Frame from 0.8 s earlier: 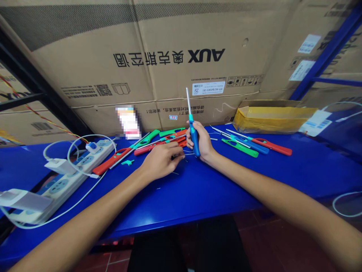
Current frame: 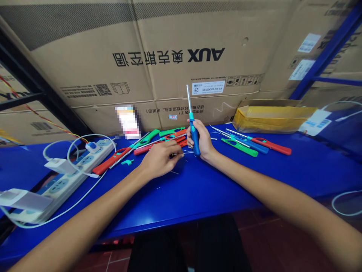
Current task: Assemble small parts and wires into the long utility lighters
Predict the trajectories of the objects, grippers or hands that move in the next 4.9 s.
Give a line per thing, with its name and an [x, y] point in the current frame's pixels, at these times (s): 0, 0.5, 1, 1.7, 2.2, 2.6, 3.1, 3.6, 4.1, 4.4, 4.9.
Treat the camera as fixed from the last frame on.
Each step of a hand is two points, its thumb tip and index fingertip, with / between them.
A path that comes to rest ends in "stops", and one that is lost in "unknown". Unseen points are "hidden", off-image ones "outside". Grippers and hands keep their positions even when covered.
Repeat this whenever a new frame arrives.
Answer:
right hand: [193, 120]/[189, 121] [193, 120]/[188, 121] [193, 119]/[189, 120] [194, 119]/[189, 120] [193, 121]/[184, 123] [195, 120]/[185, 123] [190, 123]/[184, 126] [189, 122]/[184, 126] [190, 122]/[185, 125] [188, 123]/[182, 126] [190, 120]/[185, 125]

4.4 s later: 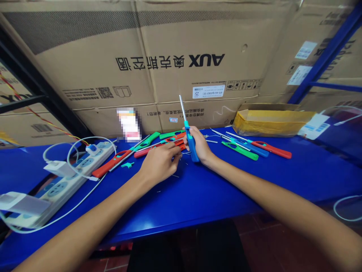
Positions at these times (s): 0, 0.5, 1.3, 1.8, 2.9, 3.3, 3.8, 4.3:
left hand: [178, 155]/[180, 159] [181, 159]/[181, 163] [178, 153]/[179, 156] [179, 155]/[180, 159] [179, 157]/[180, 162] [180, 157]/[180, 163] [182, 161]/[182, 166] [179, 158]/[180, 163]

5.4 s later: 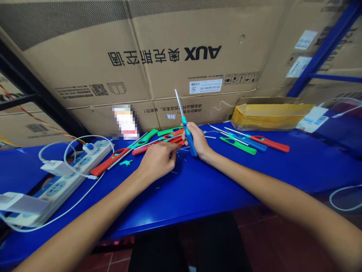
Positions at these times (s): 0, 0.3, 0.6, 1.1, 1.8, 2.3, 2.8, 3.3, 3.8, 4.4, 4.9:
thin black tube with white wires: hidden hidden hidden hidden hidden hidden hidden hidden hidden [147, 134] [138, 115]
left hand: [173, 151]/[180, 153] [172, 148]/[179, 149] [172, 149]/[179, 149] [173, 151]/[178, 151] [161, 142]/[166, 142] [160, 150]/[169, 151] [146, 157]/[155, 156] [152, 160]/[148, 163] [147, 151]/[150, 152] [148, 135]/[150, 136] [136, 121]/[140, 119]
right hand: [186, 121]/[181, 126] [188, 120]/[182, 125] [190, 119]/[183, 125] [188, 121]/[182, 126] [181, 130]/[179, 130] [184, 130]/[182, 127] [183, 132]/[181, 128] [182, 134]/[181, 130] [182, 134]/[181, 130] [183, 133]/[183, 129] [180, 135]/[181, 127]

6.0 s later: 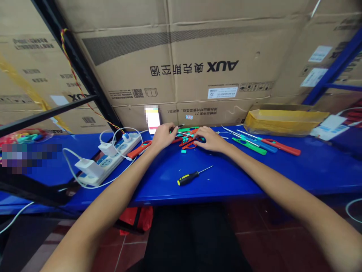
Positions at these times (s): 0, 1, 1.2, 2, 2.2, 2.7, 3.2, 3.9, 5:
thin black tube with white wires: [178, 129] [189, 124] [192, 120] [194, 117] [191, 123] [197, 128] [196, 131] [189, 132] [190, 130]
left hand: [177, 127]/[176, 133] [187, 138]/[186, 130] [188, 141]/[188, 138] [188, 138]/[188, 140] [187, 137]/[187, 139] [186, 133]/[185, 135] [187, 137]/[186, 136] [186, 138]/[186, 137] [182, 139]/[180, 137]
right hand: [194, 142]/[194, 140] [199, 127]/[197, 129] [201, 124]/[199, 126] [201, 124]/[200, 126] [197, 131]/[196, 133] [194, 136]/[196, 140] [196, 131]/[199, 138] [194, 138]/[194, 140] [199, 133]/[198, 135]

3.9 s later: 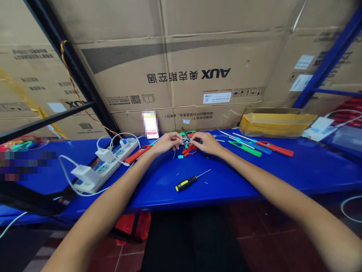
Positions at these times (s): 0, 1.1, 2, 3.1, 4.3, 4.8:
right hand: [191, 142]/[191, 144] [196, 137]/[195, 139] [197, 138]/[197, 140] [188, 145]/[186, 146] [192, 139]/[188, 140] [194, 136]/[190, 137]

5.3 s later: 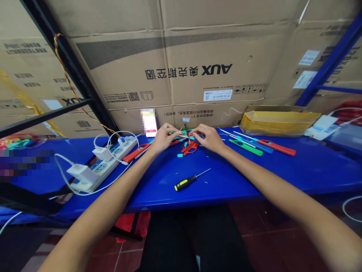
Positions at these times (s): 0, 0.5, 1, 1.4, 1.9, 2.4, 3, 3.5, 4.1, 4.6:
left hand: [181, 132]/[181, 134] [184, 134]/[184, 135] [185, 136]/[185, 135] [186, 136]/[186, 137] [186, 137]/[186, 139] stops
right hand: [193, 134]/[192, 135] [191, 135]/[190, 136] [190, 136]/[187, 136] stops

